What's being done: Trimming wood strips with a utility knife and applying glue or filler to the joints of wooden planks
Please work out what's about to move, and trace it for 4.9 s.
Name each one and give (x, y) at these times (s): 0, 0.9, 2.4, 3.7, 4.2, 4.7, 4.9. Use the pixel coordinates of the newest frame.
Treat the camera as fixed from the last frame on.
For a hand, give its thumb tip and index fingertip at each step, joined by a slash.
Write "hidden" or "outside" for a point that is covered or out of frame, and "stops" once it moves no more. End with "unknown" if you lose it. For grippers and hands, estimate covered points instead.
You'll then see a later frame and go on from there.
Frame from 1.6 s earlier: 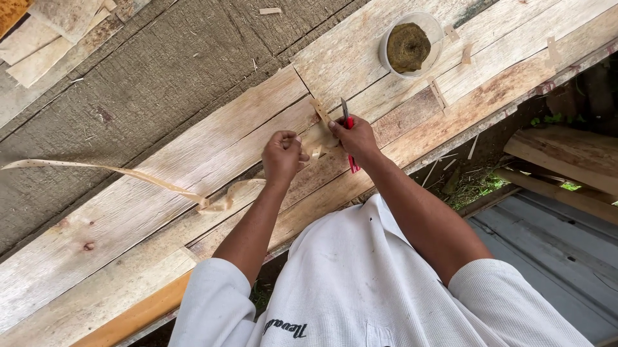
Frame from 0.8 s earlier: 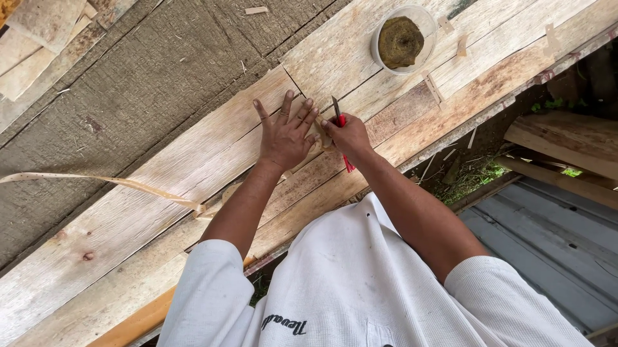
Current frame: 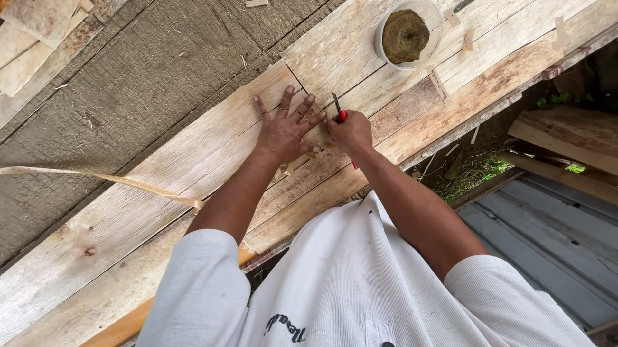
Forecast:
red utility knife: (343, 120) (340, 115) (342, 103) (360, 143) (365, 157) (371, 168) (372, 175)
long tan paper tape strip: (193, 202) (194, 205) (191, 199) (196, 210) (198, 218) (197, 222) (196, 222)
left hand: (320, 148)/(325, 113) (312, 161)/(328, 119) (322, 134)/(318, 97) (321, 120)/(308, 88) (311, 116)/(307, 90) (366, 175)/(356, 160) (348, 176)/(348, 174)
right hand: (325, 121)/(329, 127) (338, 130)/(343, 131) (313, 111)/(332, 117) (337, 138)/(347, 139) (348, 155)/(353, 148) (352, 173)/(357, 150) (349, 182)/(355, 161)

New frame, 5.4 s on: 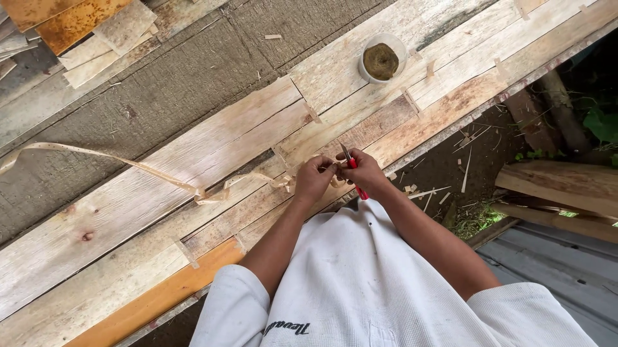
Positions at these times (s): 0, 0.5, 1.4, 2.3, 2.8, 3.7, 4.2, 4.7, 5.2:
red utility knife: (352, 168) (355, 163) (362, 130) (363, 139) (365, 133) (410, 88) stops
long tan paper tape strip: (198, 192) (199, 189) (204, 170) (202, 181) (204, 179) (234, 149) (239, 145) (245, 137) (246, 141)
left hand: (336, 166)/(334, 165) (333, 153)/(330, 148) (308, 94)/(279, 75) (350, 139)/(344, 129) (341, 117)/(342, 117) (386, 63)/(386, 50) (386, 68)/(386, 51) (393, 66)/(390, 17) (390, 67)/(378, 8)
right hand: (336, 174)/(337, 158) (338, 164)/(340, 161) (346, 129)/(348, 128) (343, 139)/(347, 134) (347, 131)/(350, 126) (403, 83)/(402, 79) (405, 76)/(403, 75) (404, 73)/(403, 73) (403, 79)/(405, 78)

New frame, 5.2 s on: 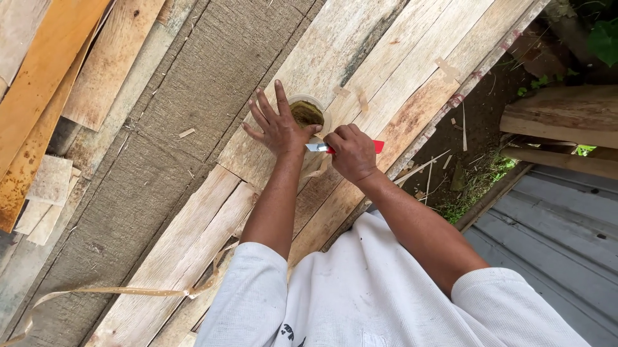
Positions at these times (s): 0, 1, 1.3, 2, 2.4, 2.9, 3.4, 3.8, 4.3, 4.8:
red utility knife: (340, 147) (265, 222) (254, 213) (254, 208) (254, 208) (264, 194) (245, 181) (248, 176) (248, 173) (243, 176)
left hand: (316, 126)/(275, 82) (235, 202)/(230, 184) (235, 199)/(226, 186) (236, 199)/(227, 187) (234, 201)/(229, 189) (236, 202)/(223, 187) (237, 207)/(234, 194) (232, 209)/(236, 193) stops
right hand: (330, 143)/(331, 144) (259, 217)/(252, 217) (250, 207)/(240, 205) (253, 206)/(240, 199) (249, 205)/(239, 200) (250, 203)/(248, 195) (230, 192)/(237, 188) (234, 186)/(241, 185) (234, 182)/(240, 182) (230, 183)/(234, 185)

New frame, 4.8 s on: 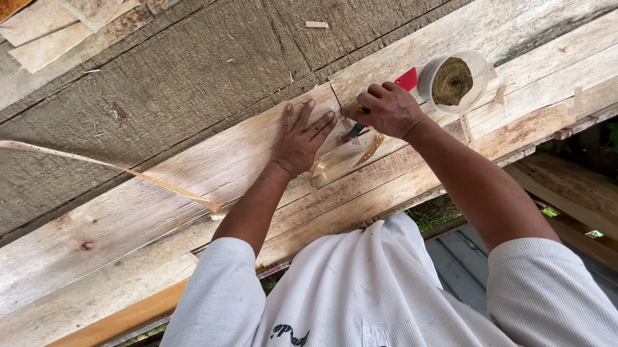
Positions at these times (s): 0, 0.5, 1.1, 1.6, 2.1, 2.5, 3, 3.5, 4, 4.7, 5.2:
red utility knife: (379, 108) (383, 104) (392, 109) (383, 111) (381, 114) (361, 125) (360, 128) (372, 148) (408, 151) (452, 113) (453, 101)
left hand: (315, 140)/(336, 120) (313, 141)/(335, 120) (321, 138)/(334, 122) (337, 118)/(337, 105) (336, 116)/(338, 106) (345, 112)/(337, 101) (347, 110)/(335, 100) (344, 112)/(338, 102) (341, 123)/(340, 103) (397, 233)/(403, 221) (344, 142)/(348, 125)
right hand: (356, 110)/(359, 115) (369, 112)/(356, 115) (370, 120)/(357, 117) (362, 112)/(365, 110) (375, 106)/(376, 96) (355, 134)/(363, 137) (351, 129)/(359, 132) (362, 146)/(367, 145) (402, 157)/(408, 158) (449, 125)/(451, 101) (446, 117)/(445, 112)

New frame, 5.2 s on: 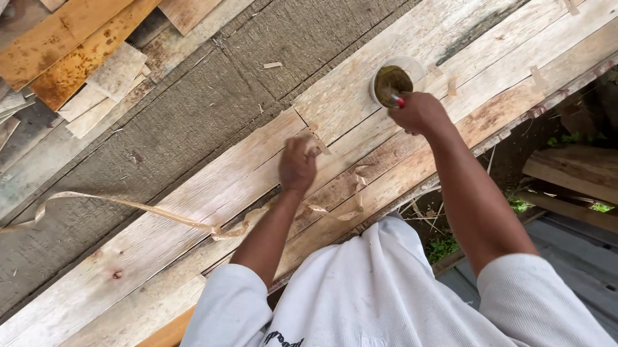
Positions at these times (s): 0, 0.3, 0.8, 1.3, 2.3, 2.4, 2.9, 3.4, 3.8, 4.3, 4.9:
red utility knife: (399, 101) (348, 133) (323, 132) (328, 126) (331, 127) (333, 126) (328, 123) (325, 123) (331, 122) stops
left hand: (315, 153)/(314, 138) (303, 140)/(296, 125) (301, 141)/(293, 124) (301, 142)/(292, 124) (301, 142)/(293, 124) (301, 142)/(293, 124) (302, 142)/(294, 125) (304, 137)/(291, 124) (305, 139)/(289, 129) stops
right hand: (395, 115)/(397, 113) (329, 134)/(331, 121) (302, 136)/(306, 129) (310, 130)/(312, 124) (312, 132)/(319, 133) (316, 128)/(321, 129) (312, 130)/(313, 123) (307, 133)/(321, 126) (312, 131)/(324, 125) (313, 124)/(329, 118) (309, 127)/(328, 115)

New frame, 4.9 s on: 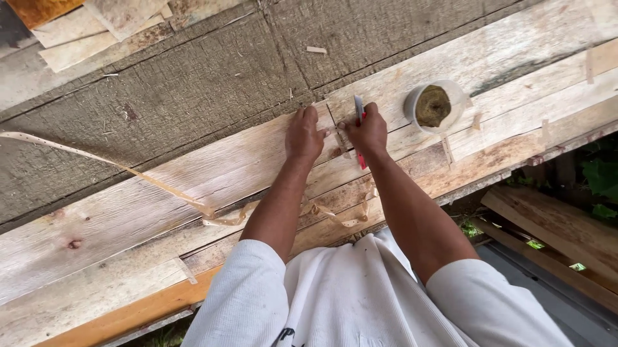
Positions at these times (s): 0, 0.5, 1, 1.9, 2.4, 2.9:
red utility knife: (361, 127) (365, 137) (357, 129) (346, 224) (368, 207) (425, 190)
long tan paper tape strip: (207, 211) (207, 211) (207, 211) (207, 211) (212, 218) (283, 185)
left hand: (330, 134)/(316, 122) (330, 168)/(320, 139) (339, 166)/(322, 129) (318, 219)/(316, 218) (324, 228)/(322, 221) (382, 212)/(375, 194)
right hand: (338, 126)/(361, 118) (341, 136)/(360, 136) (332, 129)/(355, 127) (343, 236)/(340, 218) (357, 208)/(360, 198) (415, 194)/(414, 179)

